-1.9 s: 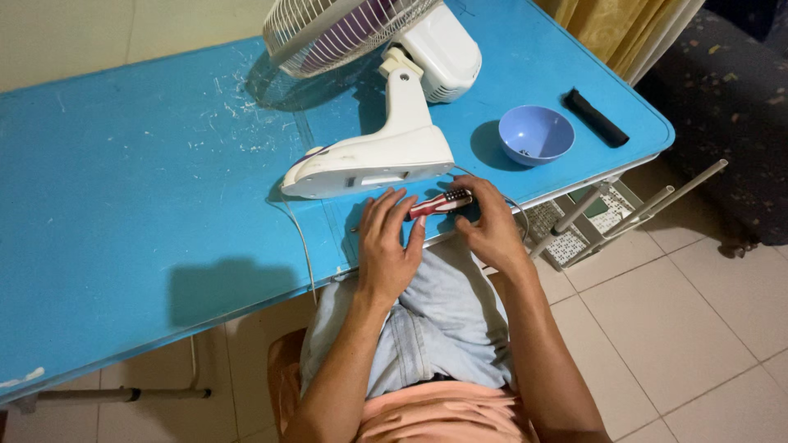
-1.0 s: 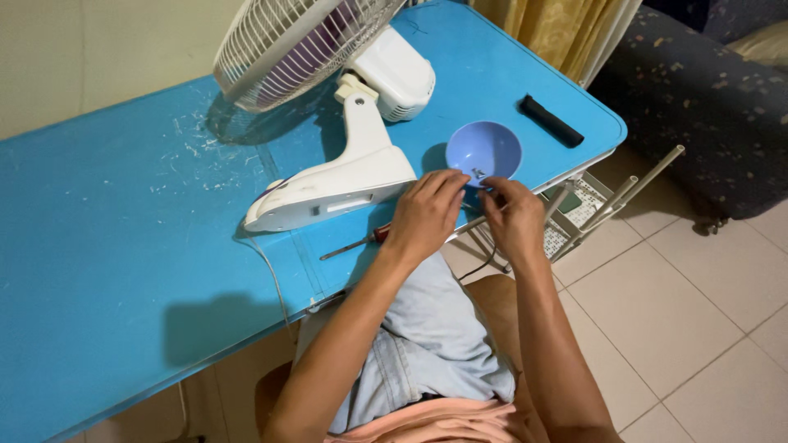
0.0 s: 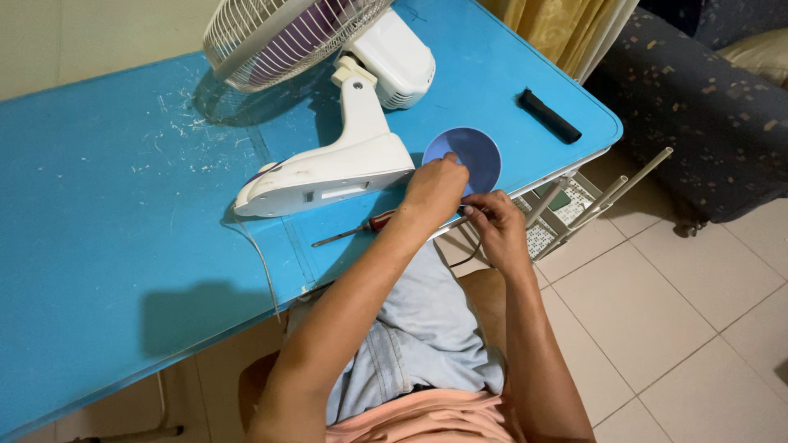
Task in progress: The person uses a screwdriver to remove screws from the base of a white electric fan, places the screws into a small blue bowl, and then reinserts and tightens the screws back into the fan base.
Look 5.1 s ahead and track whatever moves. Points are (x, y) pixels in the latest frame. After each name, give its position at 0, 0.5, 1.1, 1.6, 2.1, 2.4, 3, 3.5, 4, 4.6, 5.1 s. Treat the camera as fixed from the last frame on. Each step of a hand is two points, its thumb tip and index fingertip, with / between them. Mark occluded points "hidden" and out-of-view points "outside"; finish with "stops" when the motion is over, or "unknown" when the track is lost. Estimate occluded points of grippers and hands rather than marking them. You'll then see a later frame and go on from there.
small blue bowl: (462, 162) (462, 162) (479, 150) (499, 140) stops
small metal screw: hidden hidden (468, 170) (459, 185) (448, 202) (399, 219) (391, 226) (390, 227) (386, 227) (386, 226) (380, 223)
left hand: (450, 189)/(452, 182) (457, 189)/(460, 181) (468, 167)/(466, 165) (470, 173)/(467, 169) (444, 202)/(445, 193) (397, 224)/(393, 213) (387, 231)/(384, 221) (385, 230)/(383, 219) (385, 232)/(384, 219) (385, 231)/(384, 222) (375, 229)/(372, 218)
right hand: (467, 209)/(466, 201) (466, 207)/(465, 199) (479, 190)/(481, 182) (500, 165)/(503, 161) (455, 211)/(458, 198) (406, 227)/(407, 213) (399, 231)/(397, 218) (398, 231)/(396, 222) (394, 236)/(391, 229) (391, 238)/(391, 225) (387, 229)/(388, 220)

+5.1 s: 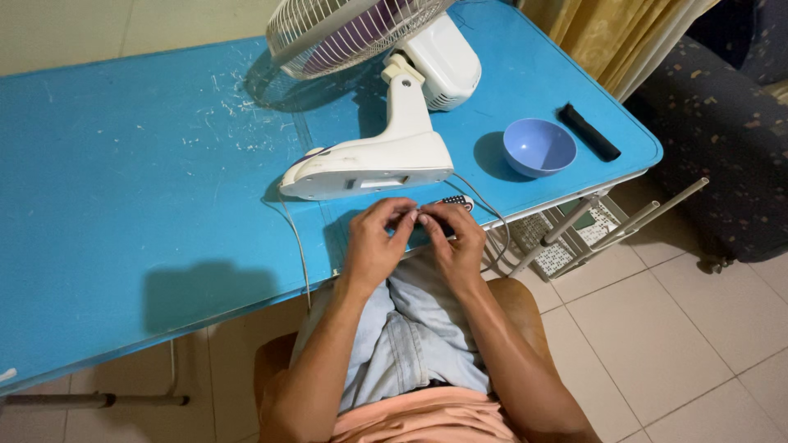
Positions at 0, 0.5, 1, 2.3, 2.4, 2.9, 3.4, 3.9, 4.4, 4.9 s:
white electric fan: (401, 75) (404, 73) (405, 72) (405, 64) stops
small metal screw: (417, 210) (417, 192) hidden hidden hidden hidden (391, 102) stops
left hand: (413, 215)/(411, 205) (375, 177)/(376, 145) (367, 134)/(360, 110) (379, 111)/(371, 89) (380, 111)/(372, 89) (379, 111)/(371, 89) (364, 189)/(385, 97) (366, 184)/(385, 104) stops
right hand: (424, 217)/(425, 208) (419, 200)/(422, 191) (399, 153)/(401, 140) (395, 113)/(400, 104) (397, 110)/(402, 104) (393, 111)/(398, 106) (392, 114)/(396, 109) (395, 110)/(400, 104) (395, 115)/(398, 101) (424, 136)/(423, 121)

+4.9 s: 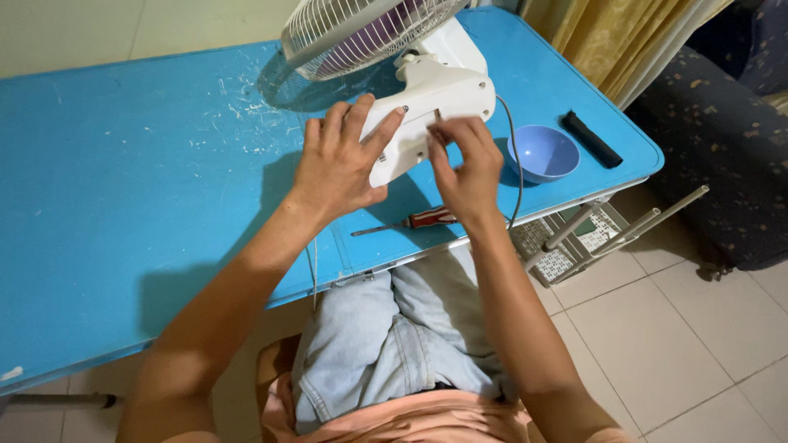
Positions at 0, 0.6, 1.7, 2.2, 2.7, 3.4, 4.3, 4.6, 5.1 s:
white electric fan: (415, 68) (422, 68) (428, 67) (432, 68) (440, 64) stops
flag-patterned screwdriver: (414, 221) (418, 220) (480, 159) (485, 154) (487, 133) (494, 137) (501, 133) (500, 130) (493, 133)
small metal screw: (405, 108) (404, 108) (415, 104) (424, 105) (442, 99) (438, 95) (443, 99) stops
left hand: (378, 188)/(399, 114) (374, 189)/(399, 110) (383, 187)/(408, 109) (385, 188)/(412, 110) (387, 185)/(415, 105) stops
right hand: (435, 141)/(435, 127) (444, 233)/(449, 206) (503, 187)/(522, 172) (503, 185)/(531, 165) (508, 168)/(546, 134) (532, 177)/(561, 147) (539, 169)/(577, 136) (540, 162)/(572, 132) (528, 162)/(557, 130)

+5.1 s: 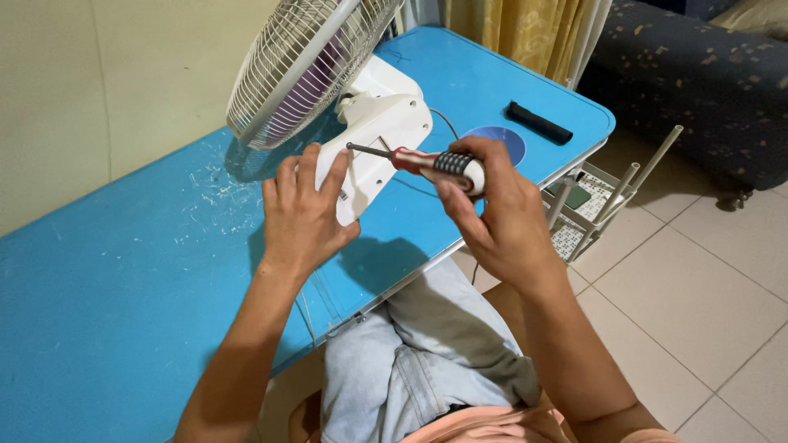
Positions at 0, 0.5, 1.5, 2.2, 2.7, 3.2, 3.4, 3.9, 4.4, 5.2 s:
white electric fan: (357, 106) (357, 107) (355, 109) (353, 105) (350, 110) (348, 113) stops
right hand: (444, 179)/(462, 142) (458, 158)/(479, 132) (440, 162)/(465, 128) (450, 162)/(472, 129) (463, 159)/(488, 130) (460, 161)/(481, 132) (454, 164)/(479, 134) (451, 159)/(475, 131) (446, 141)/(470, 117) (448, 167)/(473, 130)

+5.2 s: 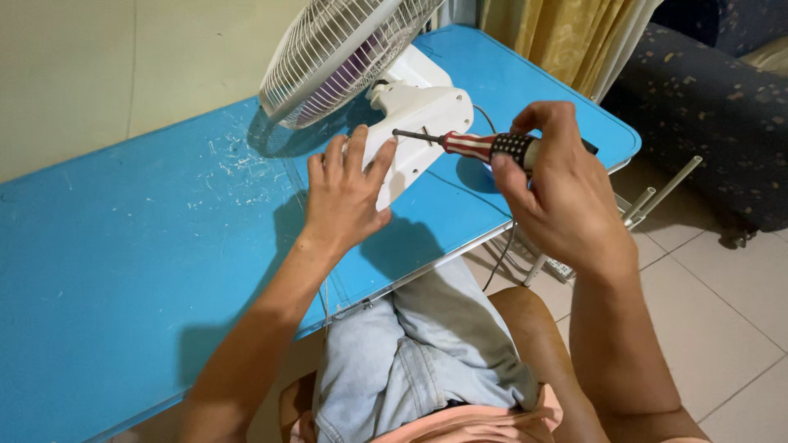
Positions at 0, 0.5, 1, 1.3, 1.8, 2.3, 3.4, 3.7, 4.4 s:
flag-patterned screwdriver: (461, 144) (461, 148) (458, 145) (458, 151) (494, 178) (464, 171) (471, 164) (472, 169) (467, 172)
right hand: (499, 157)/(529, 123) (486, 166)/(516, 129) (483, 161)/(511, 128) (489, 163)/(515, 130) (533, 191)/(546, 172) (498, 192)/(511, 177) (498, 176)/(521, 164) (498, 179)/(519, 169) (494, 195)/(514, 172)

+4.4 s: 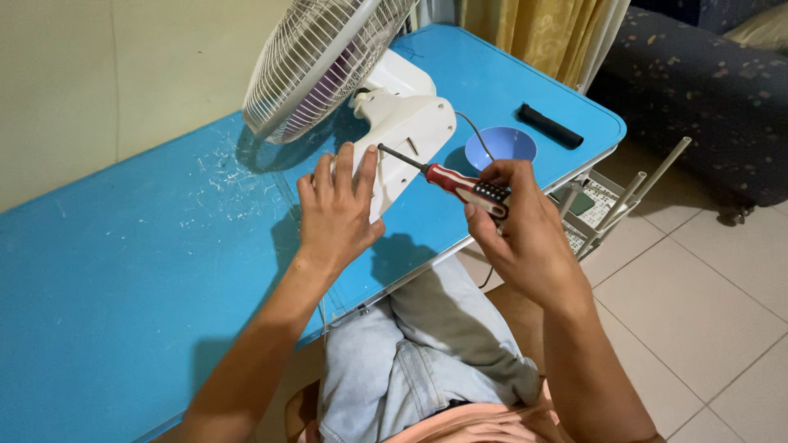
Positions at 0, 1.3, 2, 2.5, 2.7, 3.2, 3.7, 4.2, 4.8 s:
flag-patterned screwdriver: (442, 177) (433, 169) (425, 232) (401, 234) (399, 227) (398, 227) (393, 221) (384, 219) (384, 219)
small blue bowl: (500, 148) (500, 148) (500, 148) (500, 148) (500, 148) (500, 148) (500, 148) (498, 154) (490, 164)
small metal screw: (380, 146) (378, 147) (365, 149) hidden hidden hidden hidden hidden hidden
left hand: (374, 223)/(369, 148) (367, 222)/(367, 148) (360, 221)/(364, 155) (353, 231)/(360, 164) (349, 229)/(356, 172) (355, 238)/(356, 195) (374, 241)/(380, 221) (449, 226)/(455, 212) (475, 182)/(473, 170)
right hand: (470, 199)/(490, 174) (460, 188)/(481, 165) (454, 240)/(463, 225) (436, 247)/(425, 223) (431, 239)/(421, 209) (428, 239)/(424, 205) (439, 227)/(444, 204) (503, 159)/(487, 152) (516, 170)/(523, 143)

